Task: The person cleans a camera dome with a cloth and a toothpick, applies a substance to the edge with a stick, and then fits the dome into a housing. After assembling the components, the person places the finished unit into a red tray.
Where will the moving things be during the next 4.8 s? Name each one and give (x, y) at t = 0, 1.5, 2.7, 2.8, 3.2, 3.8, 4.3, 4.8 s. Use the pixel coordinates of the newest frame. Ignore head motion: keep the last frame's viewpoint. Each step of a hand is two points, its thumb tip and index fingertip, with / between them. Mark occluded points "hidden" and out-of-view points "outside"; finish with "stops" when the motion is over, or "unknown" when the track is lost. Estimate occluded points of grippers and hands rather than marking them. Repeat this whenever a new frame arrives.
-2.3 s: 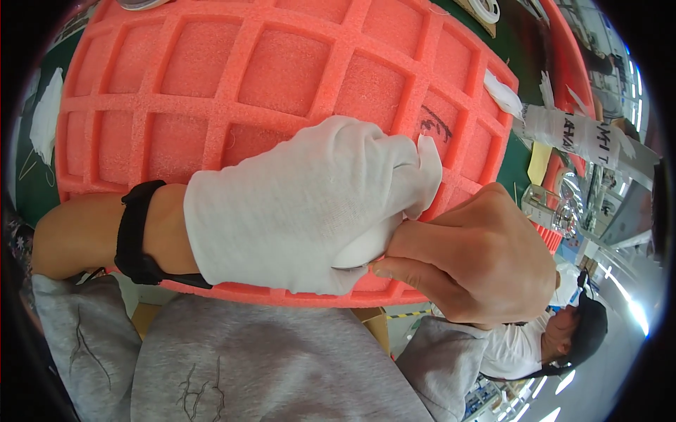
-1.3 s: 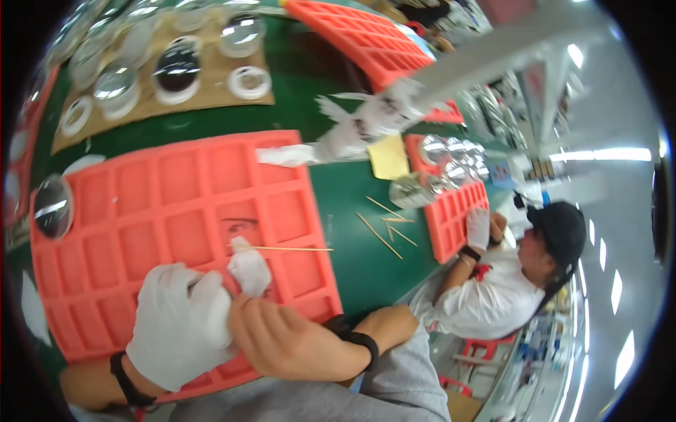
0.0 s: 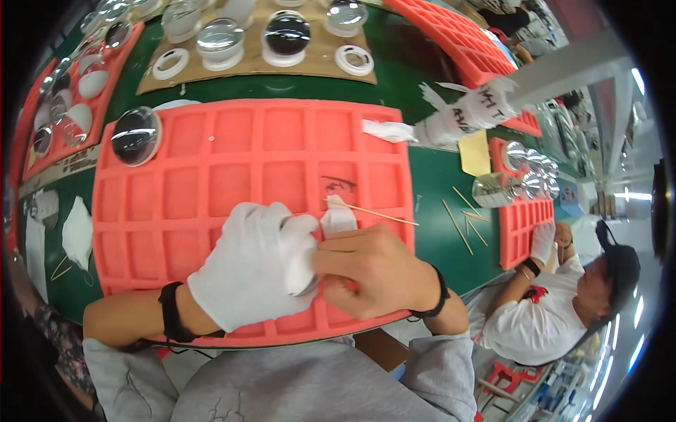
white and chrome camera dome: (299, 267) (280, 267) (304, 269) (301, 271) (286, 268) (302, 273) (305, 272) (306, 269)
left hand: (302, 281)/(307, 242) (284, 285)/(294, 251) (297, 283)/(293, 247) (299, 285)/(294, 252) (293, 273)/(294, 254) (293, 284)/(294, 253) (288, 285)/(289, 257) (303, 281)/(292, 261)
right hand: (334, 280)/(329, 275) (307, 285)/(312, 271) (318, 278)/(325, 265) (314, 277)/(323, 266) (309, 278)/(318, 269) (322, 280)/(325, 268) (325, 277)/(324, 269) (331, 274)/(332, 251)

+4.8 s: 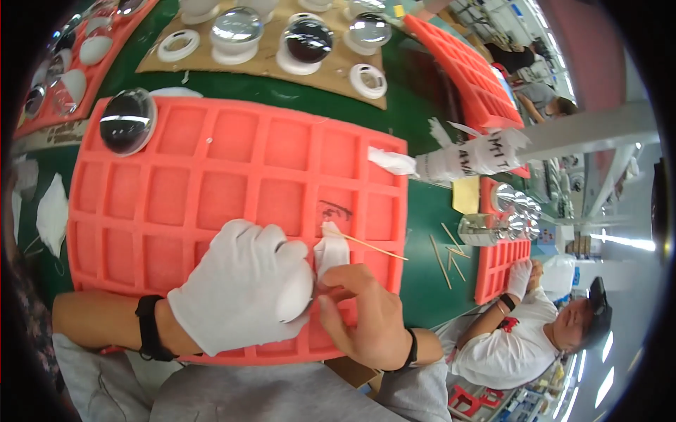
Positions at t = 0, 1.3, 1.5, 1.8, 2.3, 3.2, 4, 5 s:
white and chrome camera dome: (295, 292) (270, 270) (266, 265) (269, 269) (266, 272) (293, 282) (287, 290) (284, 286)
thin wooden stick: (368, 245) (368, 245) (368, 245) (368, 245) (368, 245) (368, 245) (343, 211) hidden
left hand: (289, 303)/(281, 284) (284, 289)/(289, 256) (280, 288)/(285, 251) (285, 291)/(281, 257) (281, 293)/(283, 261) (300, 308)/(296, 267) (287, 332)/(315, 295) (284, 336)/(308, 292)
right hand: (319, 300)/(325, 279) (307, 299)/(317, 283) (310, 301)/(318, 286) (300, 309)/(313, 309) (299, 309)/(313, 302) (319, 302)/(322, 291) (359, 219)/(355, 207) (329, 296)/(331, 285)

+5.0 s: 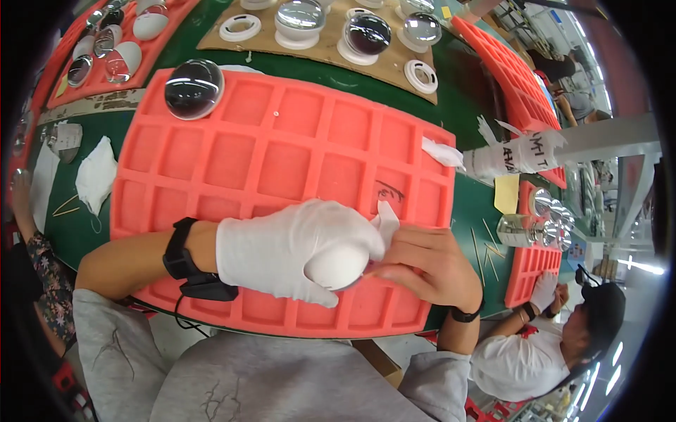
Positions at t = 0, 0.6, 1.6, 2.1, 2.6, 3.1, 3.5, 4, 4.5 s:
white and chrome camera dome: (336, 262) (338, 271) (338, 282) (340, 277) (338, 278) (336, 275) (343, 273) (348, 273) hidden
thin wooden stick: hidden hidden hidden hidden hidden hidden (374, 236) (446, 236) (446, 236)
left hand: (329, 311)/(359, 270) (323, 292)/(356, 247) (327, 281)/(364, 256) (327, 285)/(367, 255) (324, 289)/(361, 256) (328, 286)/(348, 265) (330, 283)/(351, 250) (337, 274)/(347, 247) (351, 271)/(363, 243)
right hand: (377, 276)/(380, 266) (371, 283)/(378, 270) (362, 297)/(373, 284) (368, 291)/(375, 279) (365, 288)/(374, 278) (358, 295)/(372, 280) (386, 245)/(396, 239) (385, 288)/(386, 285) (385, 296)/(396, 299)

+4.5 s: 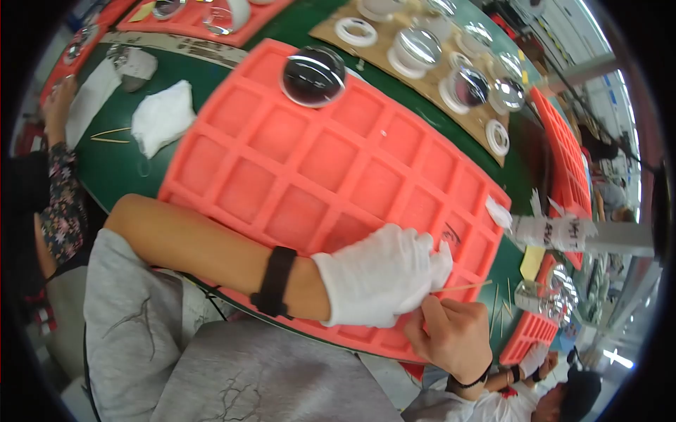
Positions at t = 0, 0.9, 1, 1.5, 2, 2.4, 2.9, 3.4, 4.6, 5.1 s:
white and chrome camera dome: hidden hidden hidden hidden (395, 290) (396, 291) (399, 293) (403, 292) (373, 283) (373, 269)
left hand: (396, 288)/(413, 266) (402, 290)/(411, 264) (408, 290)/(418, 263) (397, 293)/(411, 269) (383, 290)/(402, 266) (378, 290)/(401, 265) (384, 285)/(406, 264) (386, 285)/(400, 265) (357, 311)/(400, 277) (335, 294)/(390, 280)
right hand: (419, 316)/(431, 320) (423, 293)/(437, 292) (427, 294)/(437, 293) (420, 296)/(433, 295) (421, 301)/(429, 302) (421, 303)/(430, 305) (423, 308)/(431, 307) (426, 309)/(434, 309) (430, 280)/(438, 272) (435, 279)/(437, 269)

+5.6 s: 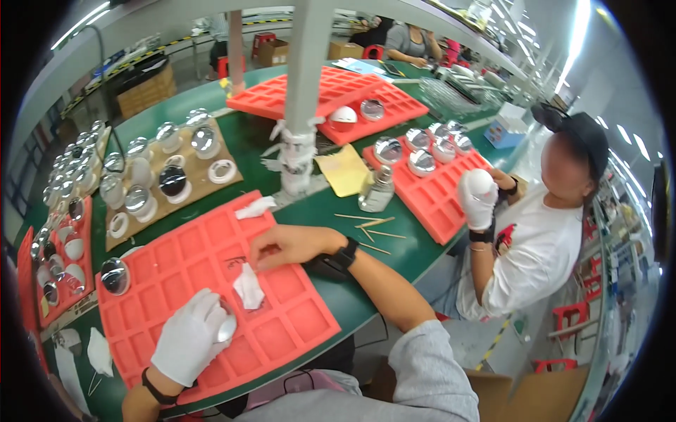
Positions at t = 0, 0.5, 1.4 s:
thin wooden stick: (276, 254) (246, 265) (242, 266)
left hand: (223, 344)/(219, 316) (218, 344)/(203, 310) (217, 340)/(204, 308)

